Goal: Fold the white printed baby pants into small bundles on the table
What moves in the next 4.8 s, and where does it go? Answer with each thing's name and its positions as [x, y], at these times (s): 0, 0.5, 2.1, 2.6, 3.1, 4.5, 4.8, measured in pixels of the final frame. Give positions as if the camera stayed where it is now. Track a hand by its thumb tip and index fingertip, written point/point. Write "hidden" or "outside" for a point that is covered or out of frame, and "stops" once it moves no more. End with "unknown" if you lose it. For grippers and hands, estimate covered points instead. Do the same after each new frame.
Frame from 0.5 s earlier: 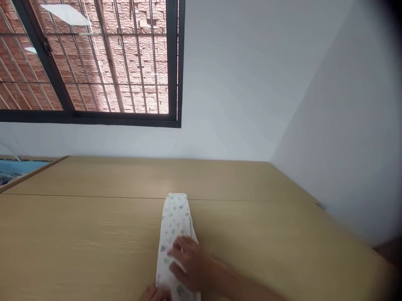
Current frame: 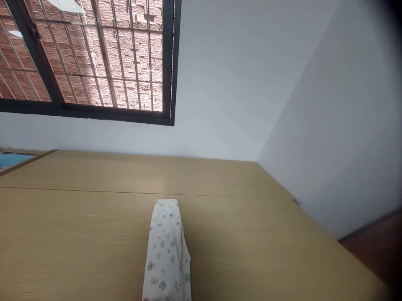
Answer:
white printed baby pants: [167, 244] [170, 251] [169, 233] [169, 236] stops

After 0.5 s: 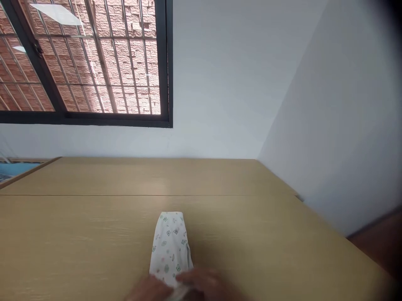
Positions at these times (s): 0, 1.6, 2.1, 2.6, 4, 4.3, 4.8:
white printed baby pants: [171, 251] [170, 232] [170, 237] [171, 240] [170, 239] [170, 239] [171, 220]
right hand: [187, 291]/[176, 280] [166, 232]/[158, 218] [163, 246]/[155, 231] [166, 218]/[161, 205] [191, 260]/[181, 254] [192, 260]/[182, 253] [181, 212]/[181, 210]

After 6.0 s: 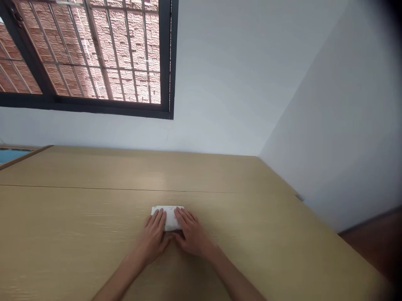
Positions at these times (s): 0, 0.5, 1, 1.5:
white printed baby pants: [168, 218] [168, 222] [168, 228] [169, 228]
left hand: [169, 235]/[166, 213] [159, 225]/[160, 216] [164, 248]/[168, 233] [177, 265]/[174, 240]
right hand: [178, 234]/[174, 211] [177, 211]/[178, 199] [163, 226]/[158, 210] [165, 232]/[156, 221]

